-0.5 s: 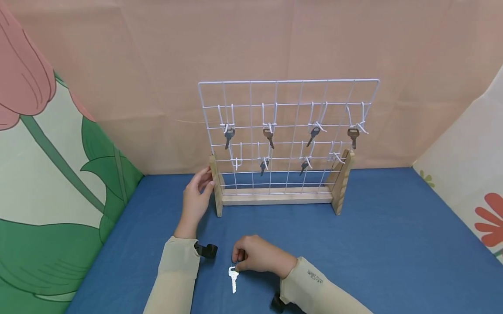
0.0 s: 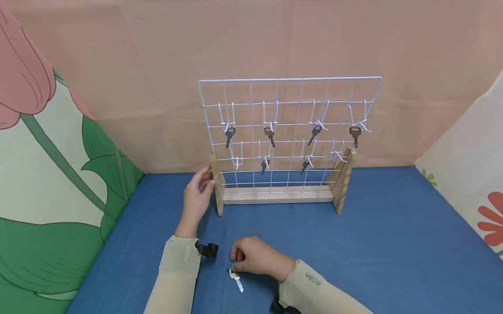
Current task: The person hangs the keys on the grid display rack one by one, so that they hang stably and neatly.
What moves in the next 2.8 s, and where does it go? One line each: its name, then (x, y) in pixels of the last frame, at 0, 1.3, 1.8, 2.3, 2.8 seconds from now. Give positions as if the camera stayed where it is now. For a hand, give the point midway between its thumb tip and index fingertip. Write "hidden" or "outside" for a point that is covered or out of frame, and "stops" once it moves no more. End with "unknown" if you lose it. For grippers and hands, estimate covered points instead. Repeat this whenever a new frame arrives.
silver metal key: (237, 279) (234, 268) (242, 211) (234, 177) (236, 172)
right hand: (230, 266) (230, 257) (236, 203) (234, 172) (236, 166)

